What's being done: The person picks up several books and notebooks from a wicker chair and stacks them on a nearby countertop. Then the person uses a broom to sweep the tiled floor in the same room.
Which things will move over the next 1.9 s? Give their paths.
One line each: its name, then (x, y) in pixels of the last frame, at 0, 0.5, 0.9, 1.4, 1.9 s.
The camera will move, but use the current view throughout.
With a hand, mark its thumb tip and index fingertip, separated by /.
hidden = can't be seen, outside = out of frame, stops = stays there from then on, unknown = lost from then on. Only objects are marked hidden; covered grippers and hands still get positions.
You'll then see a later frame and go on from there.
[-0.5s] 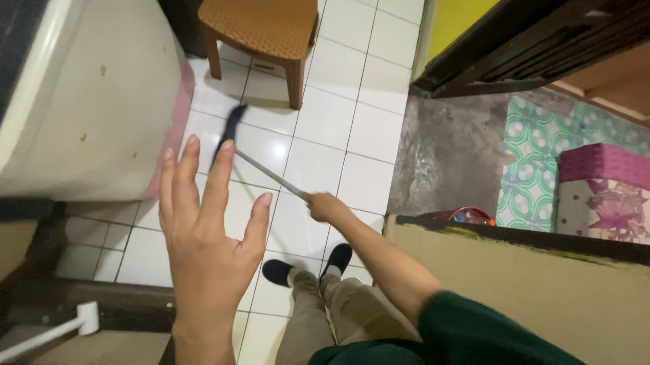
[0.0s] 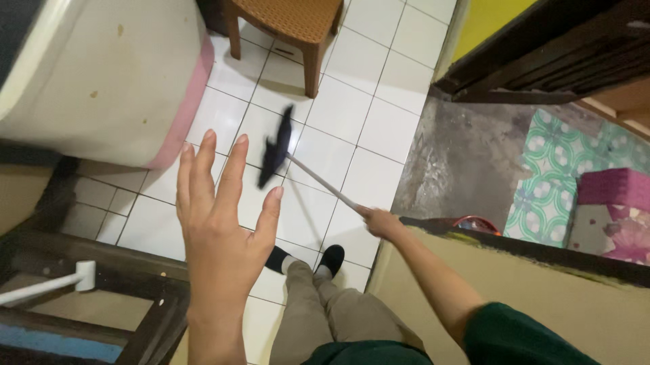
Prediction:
broom with dark bristles and gray handle: (308, 170) (299, 183) (221, 194) (322, 223) (199, 209)
left hand: (277, 195)/(245, 141) (265, 225)/(223, 174) (230, 240)/(184, 194) (182, 265)/(125, 220) (150, 283)/(88, 239)
right hand: (367, 219)/(357, 207) (353, 229)/(343, 214) (275, 229)/(266, 215) (388, 267)/(375, 253) (249, 238)/(239, 223)

